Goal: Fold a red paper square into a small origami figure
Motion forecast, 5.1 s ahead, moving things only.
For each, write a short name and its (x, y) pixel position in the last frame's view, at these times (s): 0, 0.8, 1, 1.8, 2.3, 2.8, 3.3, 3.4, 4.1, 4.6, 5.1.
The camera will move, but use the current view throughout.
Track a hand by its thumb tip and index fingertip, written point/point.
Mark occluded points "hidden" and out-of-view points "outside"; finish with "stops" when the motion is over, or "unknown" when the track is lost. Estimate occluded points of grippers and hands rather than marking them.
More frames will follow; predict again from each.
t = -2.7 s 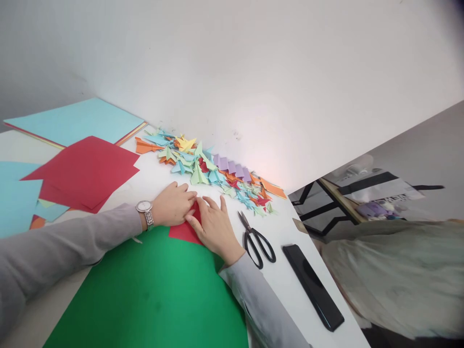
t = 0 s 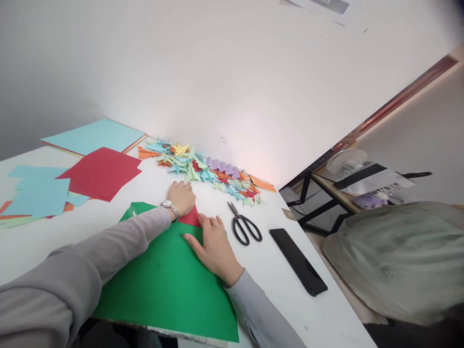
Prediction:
partly folded red origami paper: (191, 217) (186, 210) (186, 211) (185, 209) (183, 213) (185, 204) (186, 194) (188, 192) (186, 193) (183, 209) (187, 203)
left hand: (196, 195)/(192, 194) (182, 191)/(178, 190) (184, 196)/(179, 192) (200, 185)/(193, 187) (200, 185)/(190, 193) (197, 175)/(186, 183) (189, 166)/(183, 173) (189, 165)/(182, 172) (187, 166)/(182, 172) (199, 181)/(189, 188) (196, 183)/(191, 185)
right hand: (184, 234)/(195, 215) (202, 204)/(200, 197) (193, 192)/(194, 191) (192, 188)/(195, 196) (190, 192)/(200, 202) (190, 190)/(201, 202) (196, 191)/(210, 203) (201, 187)/(212, 203) (199, 189)/(209, 204) (191, 188)/(193, 197) (199, 184)/(199, 188)

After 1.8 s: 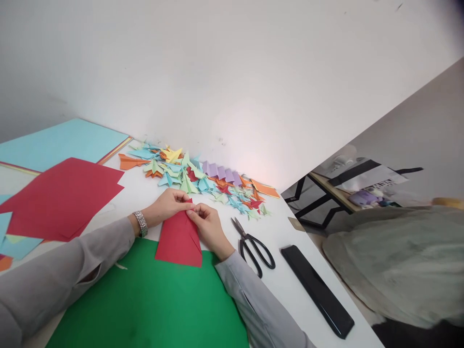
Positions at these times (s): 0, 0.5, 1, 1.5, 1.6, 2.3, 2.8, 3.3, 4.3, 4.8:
partly folded red origami paper: (181, 238) (178, 246) (180, 233) (181, 218) (182, 216) (180, 217) (177, 239) (182, 229) (180, 232) (184, 233)
left hand: (198, 205)/(189, 208) (197, 206)/(186, 215) (193, 193)/(180, 203) (183, 180)/(175, 189) (183, 180)/(175, 188) (180, 180)/(174, 187) (196, 200)/(183, 209) (193, 203)/(187, 204) (185, 209)/(187, 209) (182, 227)/(191, 213)
right hand: (188, 209)/(191, 217) (185, 214)/(198, 227) (185, 214)/(200, 227) (193, 215)/(211, 228) (199, 210)/(214, 228) (197, 213)/(210, 230) (186, 210)/(189, 220) (196, 203)/(196, 206) (194, 212)/(187, 209) (194, 213)/(191, 205)

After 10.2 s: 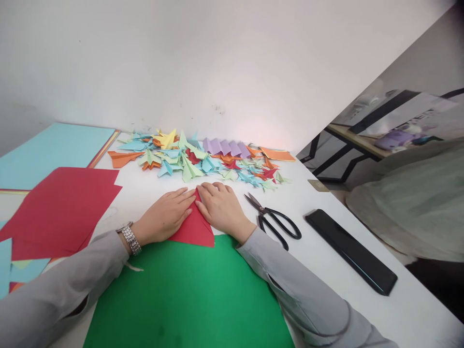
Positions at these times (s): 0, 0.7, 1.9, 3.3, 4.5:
left hand: (190, 210)/(197, 197) (192, 209)/(199, 197) (191, 207)/(198, 208) stops

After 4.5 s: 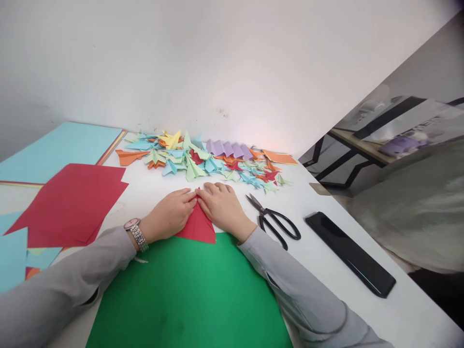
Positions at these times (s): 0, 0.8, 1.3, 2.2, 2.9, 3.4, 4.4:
partly folded red origami paper: (197, 222) (197, 220) (196, 219) (194, 217) (191, 216) (190, 215) (194, 225)
left hand: (193, 207)/(199, 204) (192, 207)/(197, 205) (192, 205)/(197, 204) (184, 215)/(192, 210) (168, 235)/(178, 229) unknown
right hand: (198, 199)/(198, 194) (198, 197)/(200, 183) (199, 196)/(196, 187) (198, 195)/(194, 188) (198, 194)/(194, 187) (198, 195)/(194, 188) (193, 206)/(198, 214)

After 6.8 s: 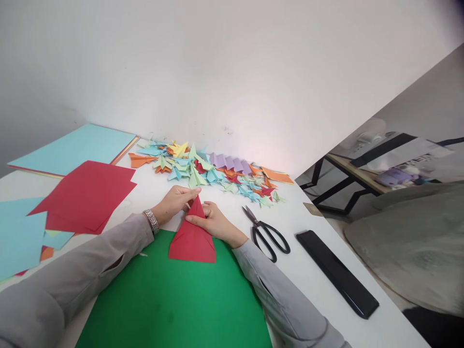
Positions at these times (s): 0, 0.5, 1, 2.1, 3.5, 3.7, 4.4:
partly folded red origami paper: (193, 235) (198, 223) (195, 228) (211, 215) (198, 229) (196, 226) (210, 200)
left hand: (204, 190)/(196, 206) (201, 199)/(195, 206) (199, 204)/(191, 208) (203, 201)/(198, 208) (205, 210)/(195, 216) (203, 206)/(196, 212) (195, 194)/(202, 191)
right hand: (184, 217)/(197, 228) (201, 195)/(195, 208) (200, 198)/(203, 206) (216, 188)/(218, 191) (213, 188)/(212, 197) (213, 189)/(218, 200) (230, 184)/(227, 188)

